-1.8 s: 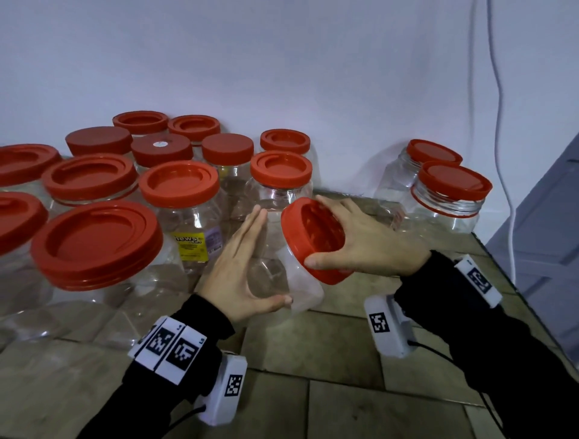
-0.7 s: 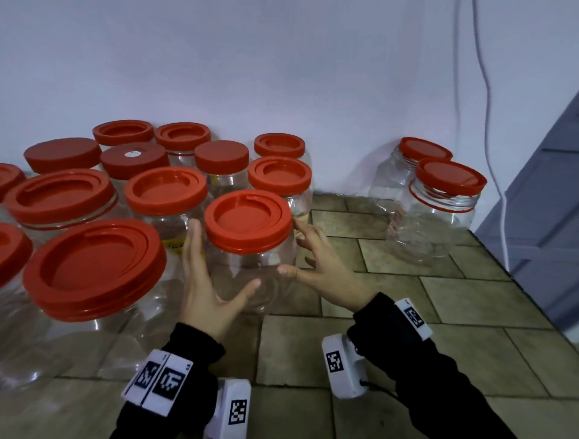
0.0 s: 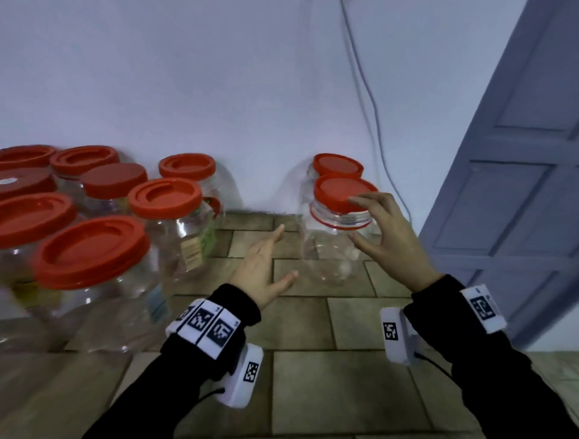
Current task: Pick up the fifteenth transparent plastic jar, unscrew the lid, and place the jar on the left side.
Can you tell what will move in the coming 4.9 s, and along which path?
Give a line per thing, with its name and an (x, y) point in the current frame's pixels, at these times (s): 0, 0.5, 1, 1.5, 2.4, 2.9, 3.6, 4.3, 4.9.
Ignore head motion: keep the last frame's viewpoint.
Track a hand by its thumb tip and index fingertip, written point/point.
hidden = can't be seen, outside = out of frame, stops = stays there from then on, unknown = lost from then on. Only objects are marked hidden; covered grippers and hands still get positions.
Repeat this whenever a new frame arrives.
clear plastic jar with red neck ring: (335, 240) (344, 239) (319, 239) (305, 255) (300, 253) (303, 252) (305, 258) (298, 256) (286, 248)
red plastic lid: (345, 193) (348, 198) (390, 197) (339, 242) (338, 244) (335, 239) (351, 246) (336, 244) (323, 236)
left hand: (304, 273)/(283, 223) (369, 256)/(304, 201) (338, 278)/(286, 208) (325, 304)/(292, 218) (318, 298)/(296, 213) (325, 294)/(292, 211) (337, 303)/(305, 216) (322, 299)/(288, 215) (315, 291)/(276, 211)
right hand: (347, 230)/(349, 197) (370, 225)/(369, 200) (427, 181)/(419, 168) (348, 210)/(336, 215) (348, 287)/(323, 201) (316, 250)/(320, 198) (328, 224)/(334, 216) (324, 224)/(322, 210) (325, 264)/(317, 194)

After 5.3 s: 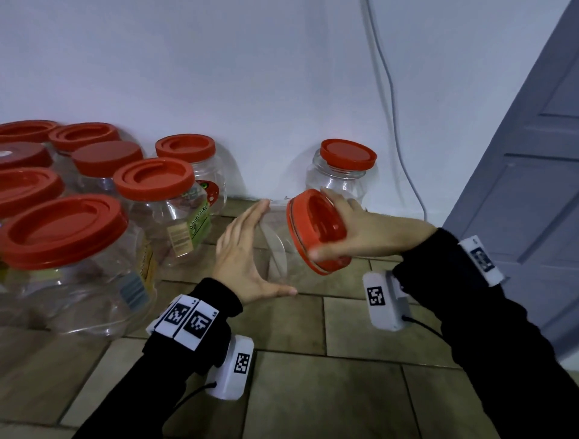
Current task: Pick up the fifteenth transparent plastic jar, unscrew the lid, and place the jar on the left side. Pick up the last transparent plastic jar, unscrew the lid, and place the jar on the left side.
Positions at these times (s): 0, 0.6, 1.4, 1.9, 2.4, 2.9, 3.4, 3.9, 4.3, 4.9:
clear plastic jar with red neck ring: (276, 241) (284, 241) (276, 239) (282, 242) (267, 233) (257, 223) (252, 191) stops
red plastic lid: (320, 230) (326, 231) (317, 230) (324, 234) (301, 216) (256, 182) (250, 155) stops
clear plastic jar: (337, 183) (337, 183) (337, 183) (337, 183) (337, 183) (337, 183) (337, 183) (337, 183) (334, 193) (319, 241)
red plastic lid: (348, 154) (348, 154) (348, 154) (348, 154) (348, 154) (348, 154) (348, 154) (348, 154) (342, 159) (356, 181)
left hand: (301, 291)/(268, 200) (303, 290)/(275, 197) (294, 287)/(268, 195) (302, 292)/(278, 196) (290, 277)/(246, 192) (258, 233)/(207, 192) (250, 195)/(215, 170) (323, 206)/(296, 173) (333, 205)/(304, 180) (308, 264)/(286, 214)
right hand: (303, 254)/(316, 186) (318, 265)/(313, 189) (314, 268)/(310, 187) (311, 257)/(310, 185) (298, 226)/(325, 193) (273, 223)/(292, 194) (271, 195)/(285, 174) (332, 173)/(337, 141) (341, 189)/(339, 161) (375, 154)/(378, 133)

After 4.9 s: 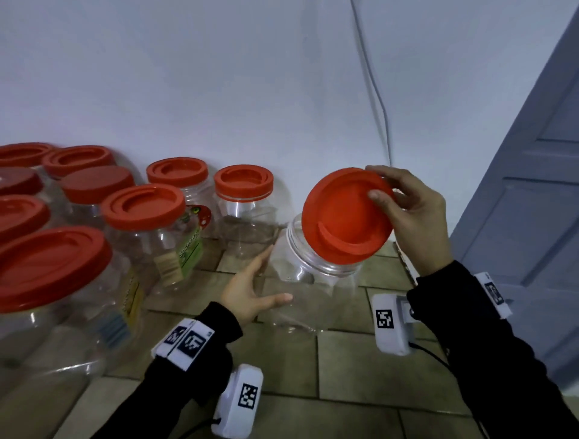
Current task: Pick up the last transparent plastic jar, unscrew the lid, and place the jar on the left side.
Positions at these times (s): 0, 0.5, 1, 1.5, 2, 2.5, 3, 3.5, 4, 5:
clear plastic jar: (309, 281) (297, 312) (303, 315) (305, 309) (309, 306) (316, 302) (306, 296) (291, 291) (288, 296) (281, 288)
red plastic lid: (348, 215) (352, 285) (361, 301) (358, 285) (365, 290) (369, 295) (357, 289) (343, 284) (340, 293) (331, 285)
left hand: (300, 300)/(278, 244) (287, 324)/(281, 254) (301, 337)/(295, 256) (302, 324)/(293, 251) (310, 325)/(300, 251) (319, 330)/(308, 251) (311, 320)/(300, 246) (294, 315)/(283, 242) (293, 322)/(284, 244) (282, 313)/(274, 239)
right hand: (367, 188)/(370, 168) (339, 249)/(328, 238) (363, 253)/(347, 237) (361, 251)/(352, 243) (376, 328)/(347, 231) (363, 343)/(362, 237) (353, 332)/(348, 236) (331, 328)/(339, 233) (318, 301)/(333, 241) (312, 314)/(325, 245)

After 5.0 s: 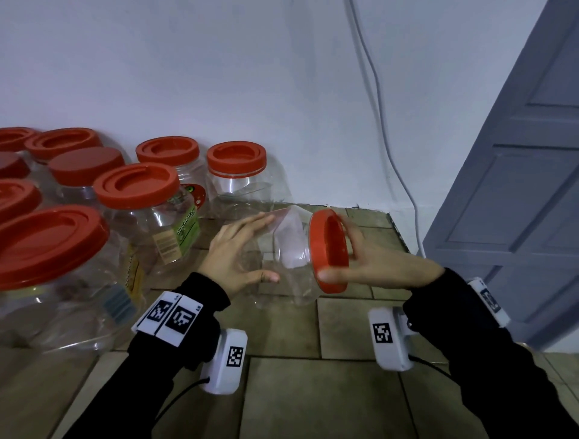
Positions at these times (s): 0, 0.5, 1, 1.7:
clear plastic jar: (280, 253) (280, 253) (241, 247) (221, 237)
red plastic lid: (328, 251) (328, 249) (277, 218) (226, 192)
left hand: (283, 277)/(271, 209) (284, 274)/(270, 209) (245, 268)/(218, 214) (212, 247)/(174, 209)
right hand: (312, 278)/(321, 214) (316, 288)/(327, 205) (267, 250)/(311, 186) (262, 228)/(291, 195)

